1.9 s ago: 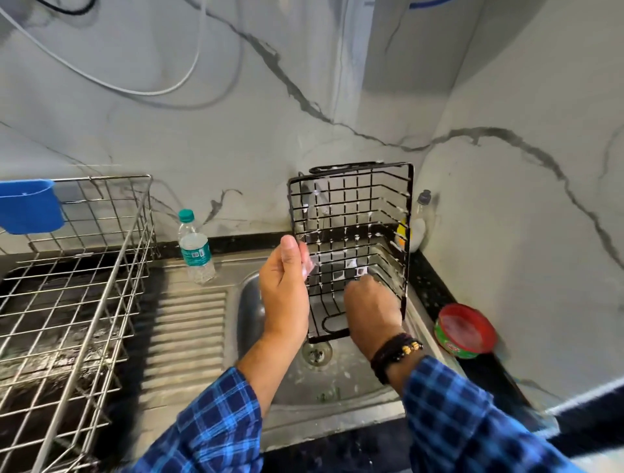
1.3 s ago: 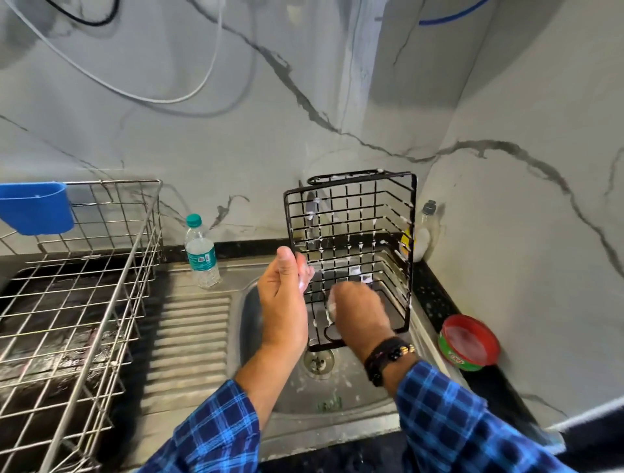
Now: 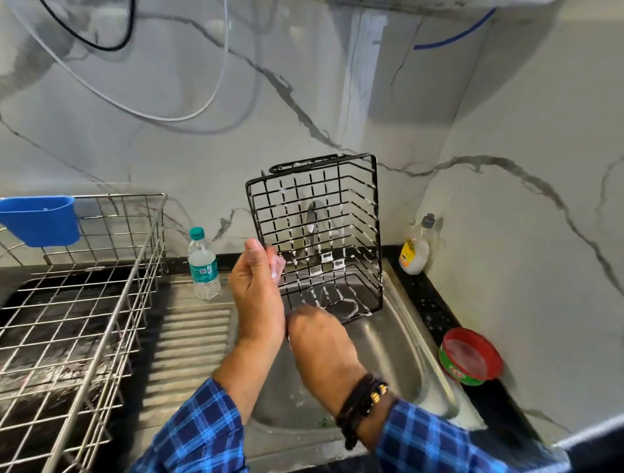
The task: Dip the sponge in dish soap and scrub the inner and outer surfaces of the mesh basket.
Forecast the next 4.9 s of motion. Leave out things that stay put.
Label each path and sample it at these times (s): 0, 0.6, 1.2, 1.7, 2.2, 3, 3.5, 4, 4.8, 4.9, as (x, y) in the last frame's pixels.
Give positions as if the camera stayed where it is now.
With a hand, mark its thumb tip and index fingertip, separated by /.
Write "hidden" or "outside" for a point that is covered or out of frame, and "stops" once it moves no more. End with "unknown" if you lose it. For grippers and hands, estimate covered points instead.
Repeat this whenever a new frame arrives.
black wire mesh basket: (317, 239) (330, 251) (335, 307) (321, 311) (316, 295) (300, 292) (344, 319) (335, 299) (322, 298) (321, 298)
small green scrub sponge: hidden hidden hidden (368, 234) (355, 246) (357, 255) hidden hidden (393, 284) (393, 287)
left hand: (251, 239)/(275, 271) (262, 245)/(284, 280) (282, 271)/(296, 298) (285, 285)/(300, 313) (282, 297)/(289, 319) (336, 313)/(310, 318) (249, 298)/(272, 317) (267, 277)/(267, 283) (261, 272)/(268, 280) (263, 271)/(270, 281)
right hand: (308, 342)/(293, 323) (342, 299)/(339, 283) (345, 230)/(341, 224) (357, 226)/(361, 222) (353, 242)/(354, 240) (329, 253)/(340, 257) (381, 252)/(390, 267) (397, 252)/(388, 244) (396, 282)/(392, 273) (399, 288)/(394, 276)

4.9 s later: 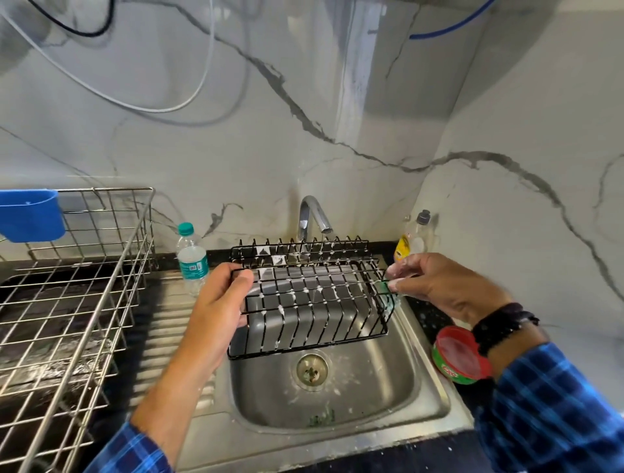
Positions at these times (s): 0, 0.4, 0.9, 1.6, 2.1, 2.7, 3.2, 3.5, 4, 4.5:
black wire mesh basket: (310, 297) (314, 293) (312, 287) (295, 281) (297, 282) (314, 271) (302, 279) (285, 262) (298, 283) (291, 266)
small green scrub sponge: (385, 286) (396, 287) (403, 284) (360, 268) (326, 256) (281, 280) (289, 251) (298, 306) (349, 236) (372, 232)
left hand: (250, 270)/(256, 280) (252, 265)/(258, 273) (250, 265)/(254, 274) (258, 268)/(264, 273) (257, 271)/(264, 274) (246, 257)/(264, 274) (255, 249)/(274, 266) (252, 252)/(272, 264) (255, 291)/(269, 300) (203, 260)/(237, 264)
right hand: (390, 287)/(386, 275) (399, 287)/(392, 272) (399, 289)/(403, 273) (339, 270)/(320, 248) (332, 248)/(325, 242) (278, 279)/(268, 273) (278, 248)/(273, 236) (278, 302)/(276, 306) (347, 235)/(351, 237) (365, 232)/(360, 219)

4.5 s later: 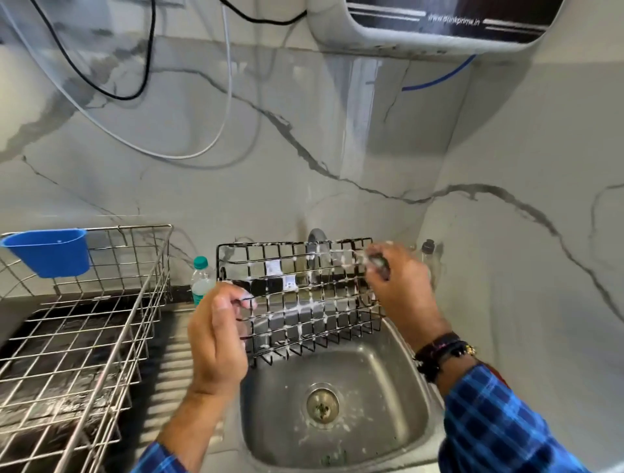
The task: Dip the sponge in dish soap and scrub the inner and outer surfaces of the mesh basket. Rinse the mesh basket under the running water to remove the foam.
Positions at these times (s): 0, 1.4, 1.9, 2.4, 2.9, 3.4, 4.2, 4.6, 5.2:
black wire mesh basket: (299, 297) (306, 307) (303, 333) (338, 302) (338, 308) (328, 308) (330, 324) (336, 320) (329, 319)
small green scrub sponge: (375, 263) (393, 321) (464, 375) hidden hidden hidden hidden hidden hidden
left hand: (218, 294)/(249, 296) (228, 302)/(247, 304) (237, 315)/(252, 318) (282, 281)/(297, 295) (283, 293)/(301, 305) (282, 295)/(298, 308) (324, 318)/(324, 311) (329, 305)/(326, 308) (330, 306)/(326, 297)
right hand: (368, 264)/(363, 252) (378, 321)/(381, 319) (457, 378)/(454, 379) (303, 300)/(304, 276) (307, 306)/(301, 291) (328, 293)/(343, 287) (337, 299)/(332, 302) (335, 316)/(333, 302) (340, 337)/(336, 329)

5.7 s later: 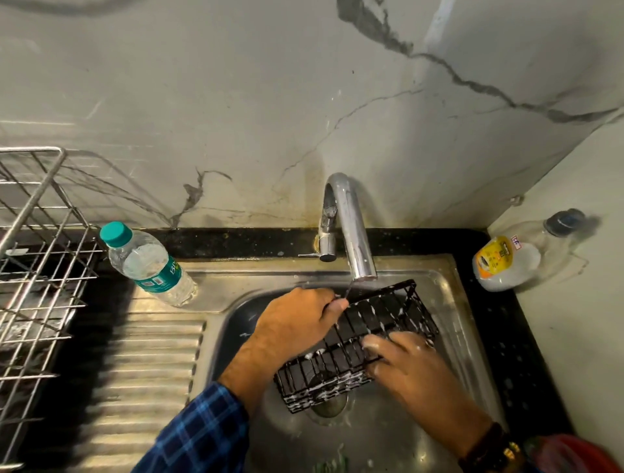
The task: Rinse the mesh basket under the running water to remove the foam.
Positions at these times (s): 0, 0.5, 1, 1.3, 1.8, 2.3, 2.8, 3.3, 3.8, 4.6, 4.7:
black wire mesh basket: (356, 346) (355, 347) (330, 349) (356, 328) (343, 332) (339, 335) (330, 334) (325, 330) (324, 328) (338, 335) (333, 331)
left hand: (343, 298)/(327, 312) (339, 301)/(341, 321) (338, 309)/(336, 328) (321, 268)/(309, 293) (328, 264)/(304, 294) (336, 261)/(323, 295) (328, 246)/(339, 283) (319, 248)/(328, 285) (335, 266)/(316, 293) (302, 257)/(318, 284) (286, 256)/(300, 282)
right hand: (373, 376)/(379, 377) (332, 328)/(349, 288) (336, 293)/(346, 319) (390, 261)/(406, 296) (376, 252)/(362, 283) (338, 275)/(345, 291) (331, 277)/(328, 285) (334, 283)/(334, 298) (355, 269)/(359, 292) (337, 292)/(334, 302) (371, 279)/(371, 306)

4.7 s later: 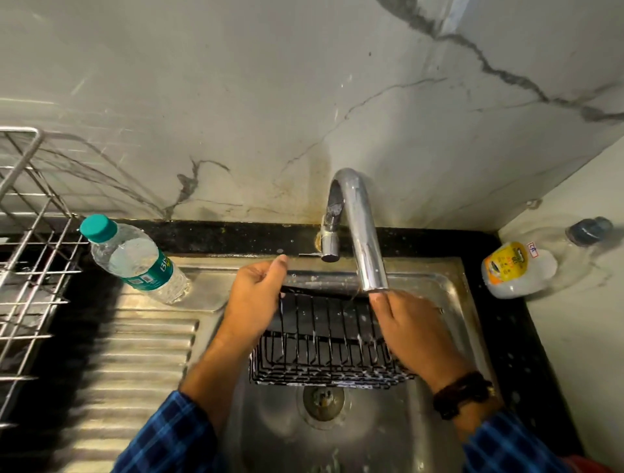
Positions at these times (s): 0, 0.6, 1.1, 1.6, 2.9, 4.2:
black wire mesh basket: (333, 339) (359, 325) (330, 326) (327, 352) (342, 378) (304, 381)
left hand: (285, 256)/(300, 286) (281, 250)/(288, 274) (258, 250)/(267, 269) (257, 276)/(267, 293) (287, 340)/(313, 347) (284, 378)/(330, 371)
right hand: (376, 284)/(375, 313) (278, 327)/(282, 280) (329, 300)/(341, 293) (359, 283)/(367, 274) (345, 326)/(353, 280) (326, 330)/(314, 308)

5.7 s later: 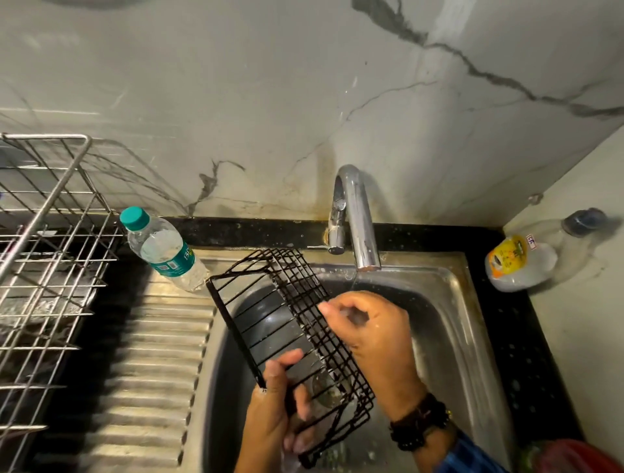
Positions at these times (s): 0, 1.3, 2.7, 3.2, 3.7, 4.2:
black wire mesh basket: (293, 346) (332, 364) (328, 368) (312, 353) (297, 338) (301, 338)
left hand: (275, 364)/(304, 356) (305, 367)/(341, 370) (299, 367)/(310, 413) unknown
right hand: (323, 304)/(325, 304) (334, 283)/(315, 278) (347, 275)/(322, 288) (367, 358)/(341, 336) (370, 313)/(342, 318) (347, 312)/(318, 337)

